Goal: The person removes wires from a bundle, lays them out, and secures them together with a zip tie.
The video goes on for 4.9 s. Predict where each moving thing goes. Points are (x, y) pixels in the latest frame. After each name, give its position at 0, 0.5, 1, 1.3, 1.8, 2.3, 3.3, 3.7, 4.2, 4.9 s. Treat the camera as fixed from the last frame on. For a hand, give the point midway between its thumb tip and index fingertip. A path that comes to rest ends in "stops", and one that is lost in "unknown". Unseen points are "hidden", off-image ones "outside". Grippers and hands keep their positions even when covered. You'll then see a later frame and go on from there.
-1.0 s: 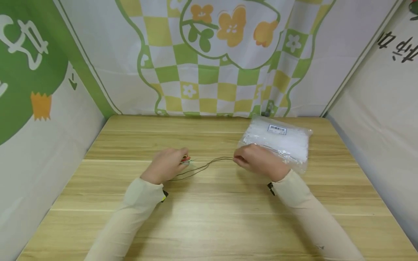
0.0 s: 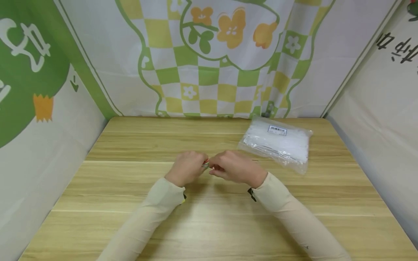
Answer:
bundle of colored wires: (206, 164) (197, 166) (194, 166) (192, 162) (171, 161) (161, 165) (154, 167) (157, 167) stops
green wire: (206, 167) (212, 163) (213, 161) (216, 160) (217, 159) (214, 161) (210, 161) stops
left hand: (200, 166) (192, 169) (191, 169) (192, 166) (176, 165) (163, 168) (157, 167) (158, 167) (159, 167) (159, 170)
right hand: (207, 171) (226, 161) (239, 156) (247, 154) (259, 153) (259, 155) (253, 156) (254, 156) (254, 155) (247, 158)

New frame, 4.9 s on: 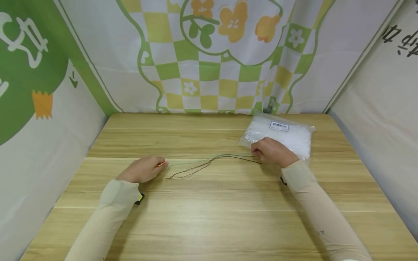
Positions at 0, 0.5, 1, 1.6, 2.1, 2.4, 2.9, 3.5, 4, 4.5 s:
bundle of colored wires: (161, 164) (157, 166) (165, 164) (180, 162) (191, 161) (198, 162) (212, 164) (216, 165) (210, 163) (209, 163)
left hand: (160, 167) (158, 169) (165, 167) (180, 165) (190, 165) (196, 165) (207, 165) (213, 167) (205, 167) (205, 167)
right hand: (249, 154) (248, 156) (250, 156) (242, 157) (236, 160) (231, 160) (220, 163) (216, 166) (225, 161) (223, 158)

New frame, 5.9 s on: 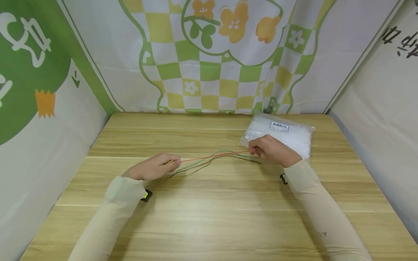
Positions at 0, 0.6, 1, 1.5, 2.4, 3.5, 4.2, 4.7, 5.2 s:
bundle of colored wires: (170, 162) (163, 162) (162, 161) (163, 163) (168, 163) (167, 165) (184, 161) (194, 161) (198, 160)
left hand: (172, 165) (165, 166) (163, 163) (165, 165) (166, 164) (166, 167) (182, 164) (194, 163) (196, 163)
right hand: (249, 150) (253, 151) (253, 151) (254, 152) (246, 152) (247, 155) (240, 156) (232, 157) (228, 157)

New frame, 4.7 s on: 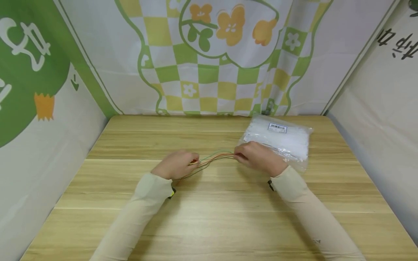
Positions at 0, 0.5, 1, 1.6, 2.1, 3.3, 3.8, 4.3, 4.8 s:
bundle of colored wires: (193, 162) (196, 162) (198, 162) (202, 161) (207, 161) (212, 158) (204, 159) (200, 159) (200, 156)
thin brown wire: hidden hidden hidden hidden (214, 160) (220, 156) (222, 154) (221, 154) (217, 146)
left hand: (192, 165) (195, 165) (196, 164) (200, 164) (204, 164) (208, 161) (201, 161) (198, 161) (197, 158)
right hand: (230, 159) (226, 158) (223, 159) (215, 160) (210, 162) (221, 156) (235, 150) (237, 150) (226, 155)

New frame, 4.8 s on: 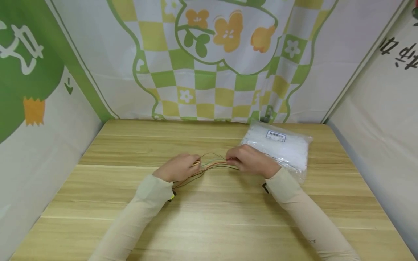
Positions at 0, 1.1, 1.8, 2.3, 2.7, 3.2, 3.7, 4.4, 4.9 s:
bundle of colored wires: (195, 163) (191, 164) (189, 163) (181, 160) (184, 165) (181, 157) (177, 163) hidden hidden
thin brown wire: (213, 154) (216, 163) (214, 162) (212, 161) (213, 160) (210, 161) (211, 159) (209, 161) (209, 164)
left hand: (192, 166) (194, 167) (183, 165) (179, 164) (183, 167) (184, 158) (181, 165) (165, 164) (163, 167)
right hand: (222, 163) (235, 162) (234, 162) (240, 162) (240, 162) (240, 162) (241, 158) (245, 156) (245, 159)

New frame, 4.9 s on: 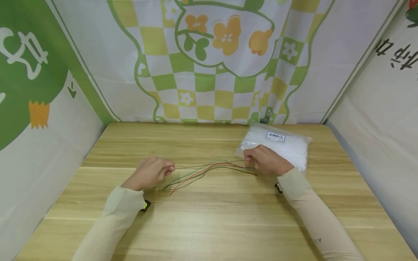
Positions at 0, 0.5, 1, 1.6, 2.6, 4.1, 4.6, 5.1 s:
bundle of colored wires: hidden hidden hidden hidden (157, 171) (192, 163) (201, 164) (203, 165)
left hand: (164, 168) (164, 171) (164, 173) (166, 175) (160, 174) (190, 166) (200, 167) (205, 168)
right hand: (245, 159) (246, 161) (246, 161) (246, 162) (243, 160) (221, 162) (207, 165) (207, 165)

